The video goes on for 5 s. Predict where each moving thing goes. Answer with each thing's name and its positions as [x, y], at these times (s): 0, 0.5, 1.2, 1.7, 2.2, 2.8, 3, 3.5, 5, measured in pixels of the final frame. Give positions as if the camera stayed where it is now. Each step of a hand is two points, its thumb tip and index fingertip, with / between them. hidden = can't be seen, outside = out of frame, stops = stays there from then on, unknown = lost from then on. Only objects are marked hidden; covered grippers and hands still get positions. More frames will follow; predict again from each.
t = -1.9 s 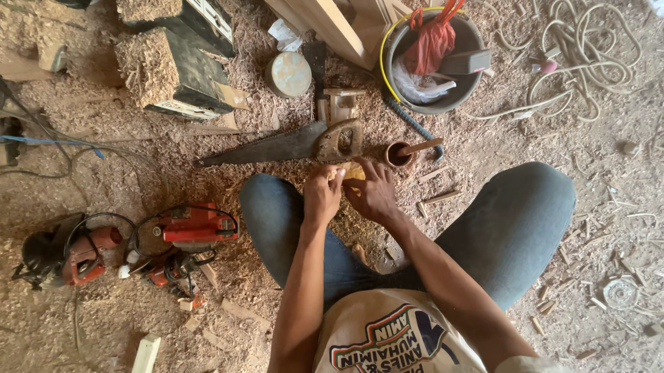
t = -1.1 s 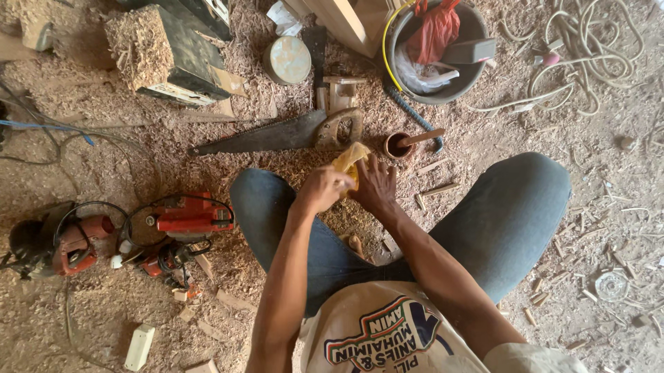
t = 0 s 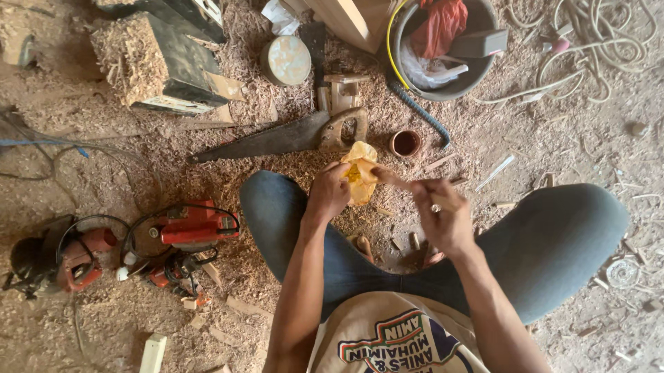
yellow plastic bag: [360, 173] [365, 170] [371, 167] [375, 168] [364, 162] [353, 172] stops
flat wooden stirring stick: [407, 185] [381, 183] [389, 182] [393, 182] [397, 178] [453, 161] [444, 150] [426, 154] [408, 177]
small brown cup: [406, 144] [406, 144] [406, 144] [406, 144] [406, 144] [406, 144] [399, 140] [407, 145] [385, 167]
left hand: [341, 181]/[347, 164] [351, 188]/[354, 168] [348, 182]/[355, 163] [366, 190]/[374, 169] [348, 179]/[347, 147] [379, 158]/[378, 129] [390, 159]/[381, 123] [410, 153]/[409, 125] [378, 183]/[387, 147]
right hand: [421, 187]/[414, 192] [385, 183]/[384, 180] [400, 178]/[394, 176] [397, 179]/[390, 175] [408, 176]/[399, 175] [470, 162]/[459, 158] [457, 149]/[451, 145] [421, 157]/[420, 151] [409, 181]/[402, 178]

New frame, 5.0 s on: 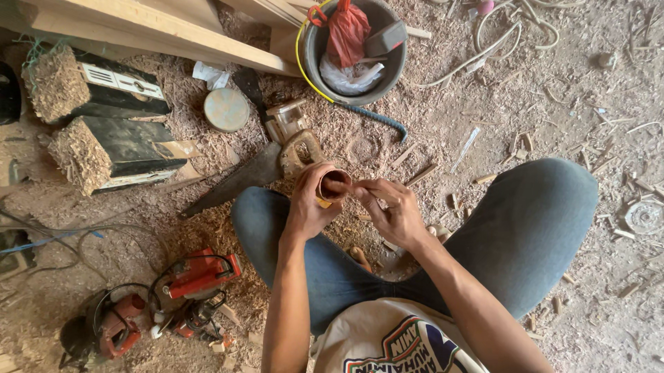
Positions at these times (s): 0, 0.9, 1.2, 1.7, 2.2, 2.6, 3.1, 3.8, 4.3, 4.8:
yellow plastic bag: [323, 202] [323, 202] [323, 202] [323, 202] [323, 202] [323, 202] [305, 191] [311, 197] [322, 207] [324, 198]
flat wooden stirring stick: [355, 191] [364, 198] [392, 183] [358, 186] [378, 175] [386, 144] stops
small brown cup: [334, 185] [328, 185] [323, 188] [341, 186] [369, 169] [371, 142] [357, 148] stops
left hand: [339, 199]/[332, 166] [338, 201]/[324, 166] [338, 199]/[317, 167] [352, 198]/[338, 166] [376, 177]/[374, 165] [378, 145]/[357, 128] [330, 221]/[321, 195] [276, 175]/[294, 154] [316, 169]/[335, 173] [313, 168]/[324, 154]
right hand: [356, 194]/[352, 192] [371, 198]/[365, 198] [404, 182]/[392, 182] [362, 193]/[360, 191] [388, 164]/[386, 166] [391, 171]/[401, 156] [338, 204]/[340, 191] [328, 170]/[322, 167] [335, 182]/[327, 170] [330, 169]/[327, 167]

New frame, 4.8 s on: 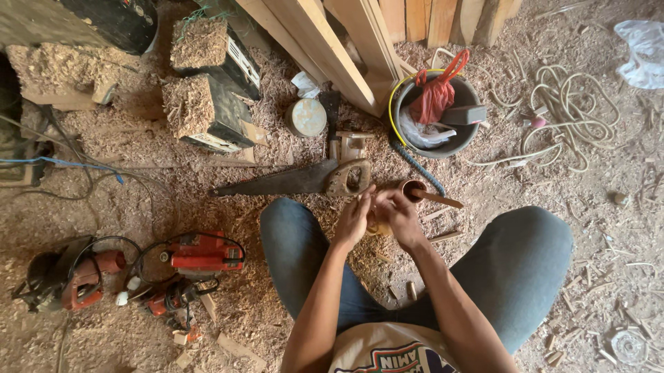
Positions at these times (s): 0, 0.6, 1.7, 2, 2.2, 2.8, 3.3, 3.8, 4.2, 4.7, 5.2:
yellow plastic bag: [377, 222] [374, 213] [375, 216] [378, 226] [380, 213] [366, 203] [375, 229] [360, 236] [362, 235] [372, 181] [448, 108]
white plastic bag of powder: [423, 133] [423, 133] [423, 133] [423, 133] [423, 133] [423, 133] [423, 133] [412, 128] [426, 120] [513, 134] [531, 193]
left hand: [364, 196]/[372, 190] [366, 205]/[370, 194] [372, 199]/[376, 195] [376, 203]/[371, 208] [370, 196]/[372, 208] [350, 180]/[349, 183] [368, 226]/[368, 223] [356, 239]/[357, 232] [356, 237]/[355, 233] [364, 180]/[365, 172] [436, 131]/[434, 113]
right hand: [381, 202]/[376, 201] [372, 214]/[376, 197] [389, 202]/[382, 194] [387, 211]/[380, 213] [379, 210]/[380, 201] [381, 228]/[378, 228] [424, 144]/[426, 128] [427, 120]/[430, 124] [445, 94]/[443, 95] [557, 124]/[552, 120] [561, 182]/[556, 183]

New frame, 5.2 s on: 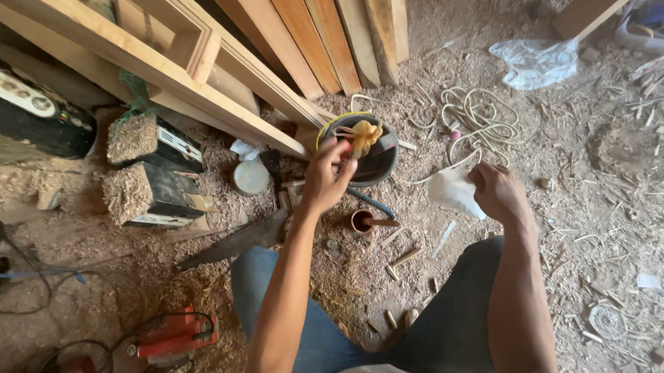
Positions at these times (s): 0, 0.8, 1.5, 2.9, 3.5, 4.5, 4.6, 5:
yellow plastic bag: [362, 138] [349, 156] stops
white plastic bag of powder: [455, 192] [322, 281] [301, 282] [302, 285] [308, 286] [283, 296] [280, 293] [285, 297]
left hand: [355, 159]/[351, 144] [299, 285]/[287, 273] [309, 290]/[307, 289] [304, 272]/[302, 275] [319, 269]/[316, 269] [293, 276]/[286, 255] [292, 276]/[282, 255] [301, 287]/[300, 270]
right hand: [476, 176]/[473, 178] [348, 286]/[339, 290] [323, 279]/[314, 276] [342, 287]/[344, 289] [332, 282]/[335, 281] [330, 280]/[324, 280] [323, 276]/[319, 273] [379, 249]/[383, 254]

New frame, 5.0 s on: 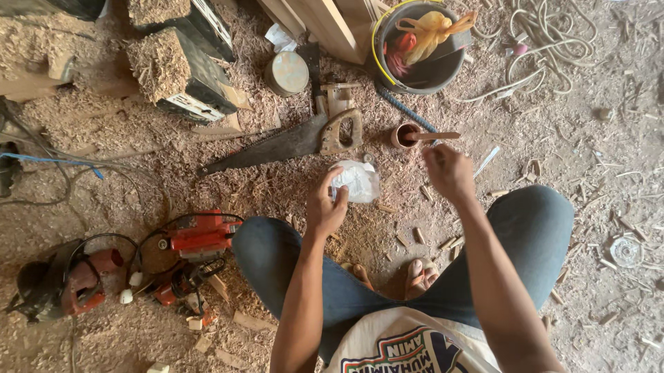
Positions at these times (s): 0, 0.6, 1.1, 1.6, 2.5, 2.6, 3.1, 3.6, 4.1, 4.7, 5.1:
flat wooden stirring stick: [433, 136] [433, 136] [422, 137] [424, 128] [442, 126] stops
white plastic bag of powder: [356, 181] [359, 181] [358, 183] [358, 180] [357, 179] [355, 178] [363, 186] [447, 212] [463, 176] [467, 153] [467, 150]
left hand: [344, 188]/[343, 169] [343, 187]/[345, 173] [342, 187]/[342, 172] [341, 188]/[343, 169] [349, 190]/[351, 173] [353, 190]/[355, 172] [375, 208]/[378, 181] [428, 157]/[462, 158] [455, 185]/[467, 186] [458, 158]/[473, 163] [457, 148]/[479, 158]
right hand: [428, 156]/[428, 163] [419, 156]/[441, 147] [425, 130]/[424, 142] [435, 124]/[427, 131] [379, 191]/[391, 193] [363, 206]/[382, 191] [379, 212]/[377, 203] [482, 184]/[472, 190] [455, 107]/[452, 116] [421, 93]/[434, 98] [418, 98]/[434, 100]

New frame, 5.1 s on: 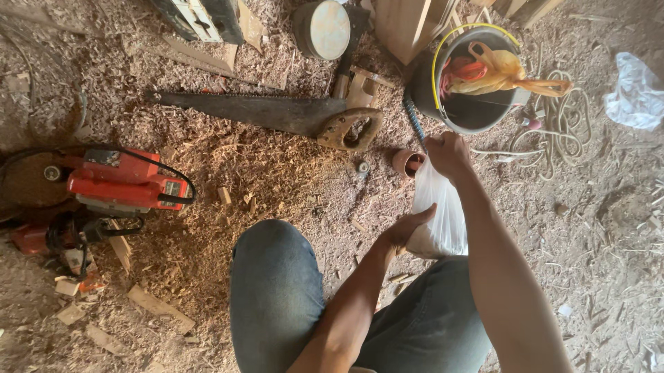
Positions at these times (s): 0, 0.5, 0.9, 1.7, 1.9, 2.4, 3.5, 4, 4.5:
white plastic bag of powder: [439, 212] [441, 212] [440, 213] [443, 211] [444, 211] [443, 213] [442, 211] [346, 208] [334, 195]
left hand: [433, 207]/[440, 221] [439, 206]/[447, 214] [440, 203]/[450, 210] [443, 192]/[458, 202] [443, 192]/[459, 202] [443, 200]/[454, 206] [443, 210]/[443, 219] [337, 212]/[322, 176] [228, 271]/[192, 233]
right hand: [426, 139]/[436, 149] [424, 147]/[435, 156] [425, 149]/[435, 155] [430, 150]/[439, 155] [430, 150]/[438, 156] [431, 148]/[439, 153] [441, 155]/[447, 161] [380, 219]/[368, 221] [351, 269]/[359, 245]

